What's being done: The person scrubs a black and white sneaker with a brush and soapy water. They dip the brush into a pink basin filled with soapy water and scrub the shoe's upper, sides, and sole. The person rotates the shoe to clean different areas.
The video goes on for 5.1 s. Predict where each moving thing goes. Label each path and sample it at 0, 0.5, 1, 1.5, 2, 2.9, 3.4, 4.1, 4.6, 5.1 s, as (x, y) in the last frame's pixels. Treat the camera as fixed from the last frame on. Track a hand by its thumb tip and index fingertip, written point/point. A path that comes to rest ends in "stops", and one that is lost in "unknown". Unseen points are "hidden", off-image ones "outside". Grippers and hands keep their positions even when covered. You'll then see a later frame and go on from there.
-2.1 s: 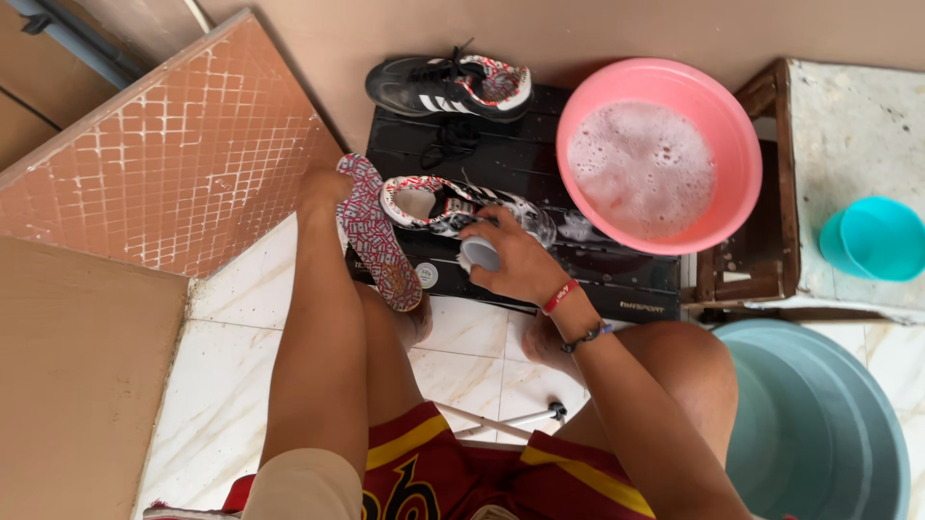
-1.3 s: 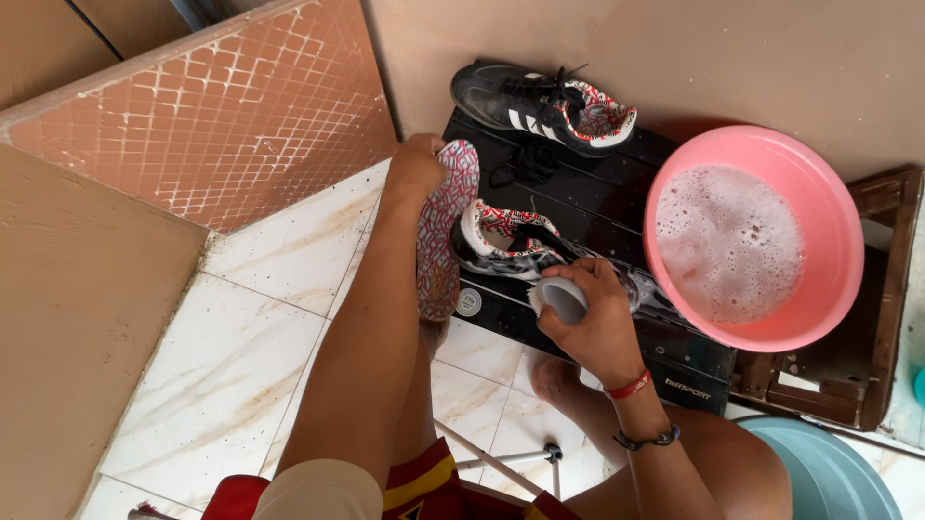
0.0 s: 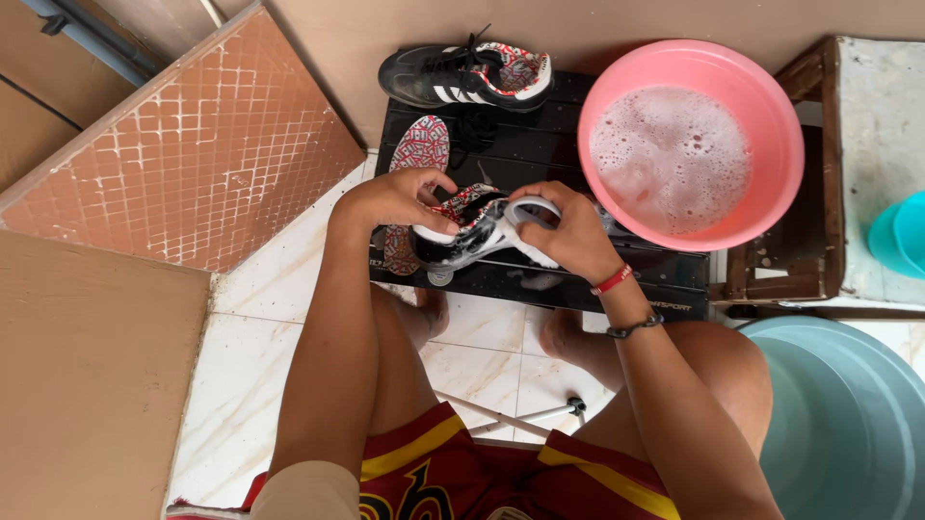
pale blue scrub brush: (532, 222) (577, 178) (580, 173) (535, 197) (495, 223) (529, 194) (518, 205) (499, 226) (522, 195) (536, 179)
left hand: (458, 233)/(452, 191) (446, 220)/(436, 203) (469, 157)/(446, 192) (499, 192)/(471, 189) (492, 185)/(476, 194) (494, 181)/(478, 194) (496, 183)/(477, 193) stops
right hand: (516, 228)/(509, 194) (561, 183)/(591, 147) (562, 178)/(597, 143) (521, 208)/(538, 171) (490, 234)/(498, 203) (519, 205)/(535, 169) (510, 219)/(516, 181) (495, 237)/(485, 210) (510, 210)/(517, 176) (523, 191)/(540, 162)

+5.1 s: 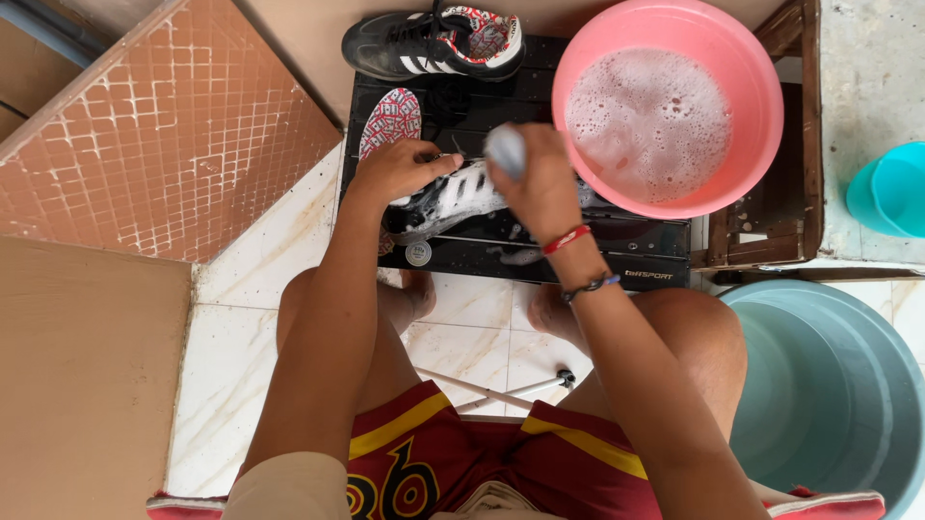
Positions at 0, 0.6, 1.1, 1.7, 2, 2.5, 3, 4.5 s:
pale blue scrub brush: (504, 150) (515, 153) (490, 169) (462, 203) (514, 155) (471, 183) (457, 201) (459, 194)
left hand: (464, 157)/(446, 162) (466, 161)/(450, 167) (464, 161)/(450, 167) (464, 159)/(450, 167) (464, 162)/(452, 165) (473, 219)/(462, 153) (458, 229)/(454, 161) (459, 214)/(455, 160)
right hand: (492, 164)/(507, 132) (497, 164)/(518, 133) (476, 182)/(489, 148) (452, 210)/(455, 179) (497, 164)/(517, 138) (460, 196)/(481, 168) (444, 215)/(460, 194) (449, 208)/(468, 192)

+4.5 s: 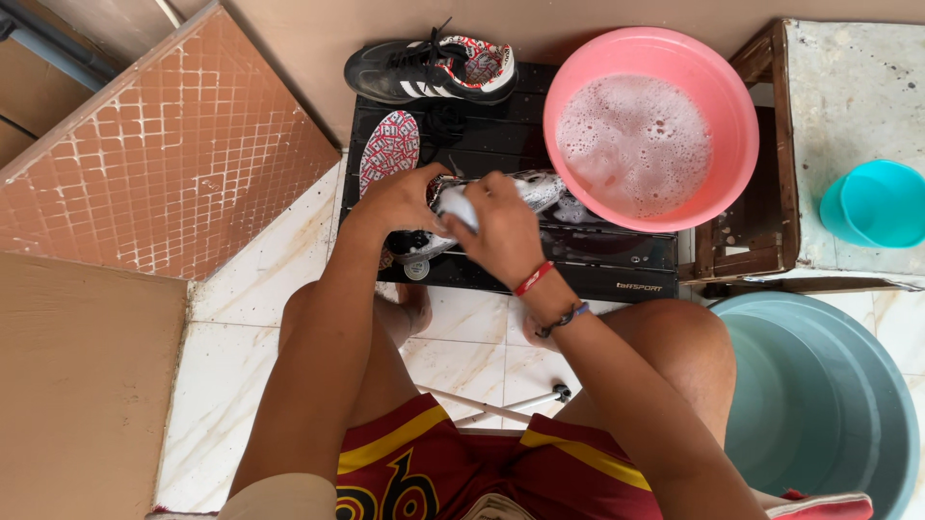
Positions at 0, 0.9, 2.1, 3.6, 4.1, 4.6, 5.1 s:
pale blue scrub brush: (458, 208) (459, 218) (444, 251) (454, 247) (460, 243) (481, 220) (473, 216)
left hand: (459, 227)/(454, 176) (456, 237)/(453, 180) (454, 185)/(439, 172) stops
right hand: (448, 221)/(466, 205) (446, 223)/(468, 216) (432, 255)/(443, 246) (453, 246)/(447, 251) (463, 243)/(454, 249) (488, 219)/(473, 226) (475, 218)/(463, 226)

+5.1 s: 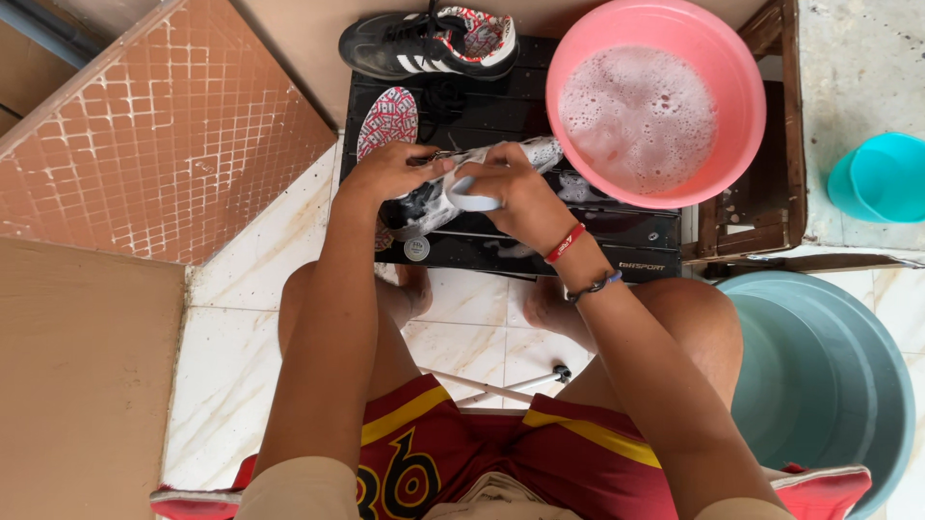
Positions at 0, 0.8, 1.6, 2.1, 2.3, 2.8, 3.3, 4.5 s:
pale blue scrub brush: (473, 195) (445, 204) (448, 200) (483, 174) (494, 173) (580, 125) (508, 173) (536, 149)
left hand: (454, 162)/(439, 152) (449, 163)/(442, 148) (446, 164)/(437, 153) (453, 162)/(440, 152) (453, 160)/(442, 151) (472, 217)/(455, 156) (469, 213)/(465, 157) (450, 205)/(455, 149)
right hand: (475, 197)/(463, 206) (450, 204)/(440, 210) (449, 203)/(439, 202) (473, 180)/(468, 178) (479, 179)/(479, 178) (555, 128)/(568, 122) (496, 185)/(506, 169) (523, 158)/(542, 148)

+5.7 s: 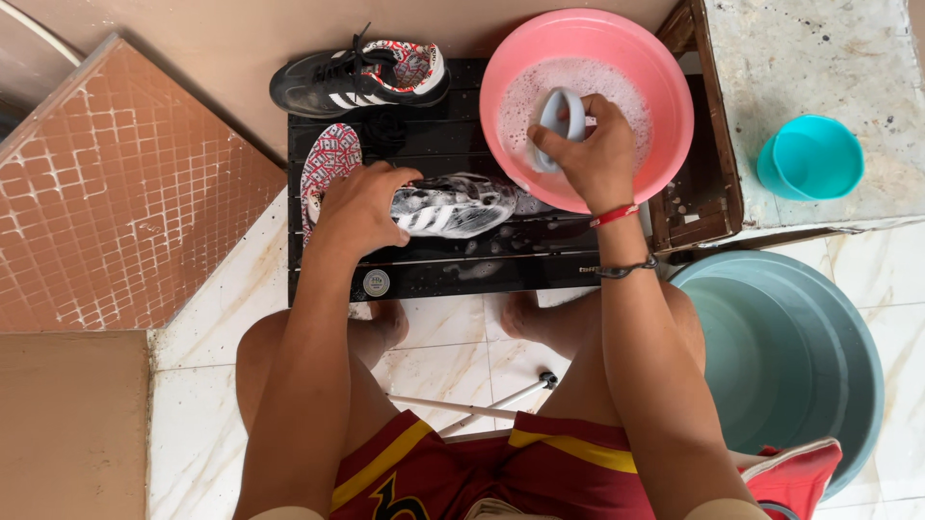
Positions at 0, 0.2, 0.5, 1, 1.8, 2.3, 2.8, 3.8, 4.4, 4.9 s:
soapy black and white sneaker: (422, 207) (420, 194) (418, 195) (421, 198) (418, 205) (409, 205) (425, 153) (423, 155) (434, 138) (431, 133)
pale blue scrub brush: (558, 127) (564, 134) (558, 139) (562, 123) (549, 133) (566, 115) (563, 74) (500, 91) (445, 157) (445, 137)
left hand: (400, 242)/(418, 178) (392, 218)/(423, 168) (408, 238)/(419, 169) (423, 238)/(425, 168) (444, 242)/(443, 160) (428, 240)/(434, 160) (459, 182)/(408, 93) (452, 176)/(399, 99) (453, 166)/(400, 101) (459, 160)/(400, 89)
right hand: (534, 132)/(564, 123) (541, 136)/(567, 127) (545, 146)/(570, 137) (542, 133)/(578, 112) (534, 160)/(553, 125) (542, 133)/(559, 102) (546, 88)/(569, 32) (478, 96)/(494, 54) (430, 172)/(420, 136) (436, 151)/(421, 114)

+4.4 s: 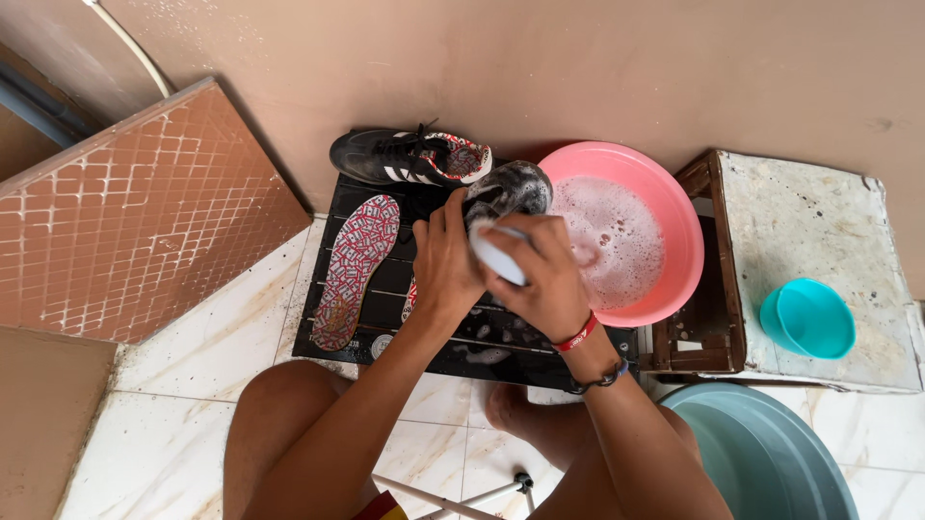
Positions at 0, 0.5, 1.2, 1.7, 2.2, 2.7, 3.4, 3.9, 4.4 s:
soapy black and white sneaker: (480, 228) (478, 223) (484, 224) (483, 226) (479, 222) (490, 228) (492, 234) stops
pale blue scrub brush: (497, 253) (499, 235) (504, 260) (515, 255) (530, 246) (543, 261) (520, 272) (520, 276) (542, 276)
left hand: (491, 256)/(458, 191) (497, 251)/(459, 182) (500, 256)/(468, 182) (502, 256)/(469, 182) (503, 259)/(465, 159) (517, 268)/(484, 164) (510, 268)/(493, 171) (516, 277)/(499, 170) (522, 287)/(515, 184)
right hand: (479, 262)/(481, 231) (488, 245)/(484, 212) (488, 268)/(481, 237) (486, 259)/(494, 231) (500, 256)/(542, 232) (512, 262)/(554, 248) (492, 278)/(520, 249) (490, 278)/(510, 252) (507, 272)/(532, 253)

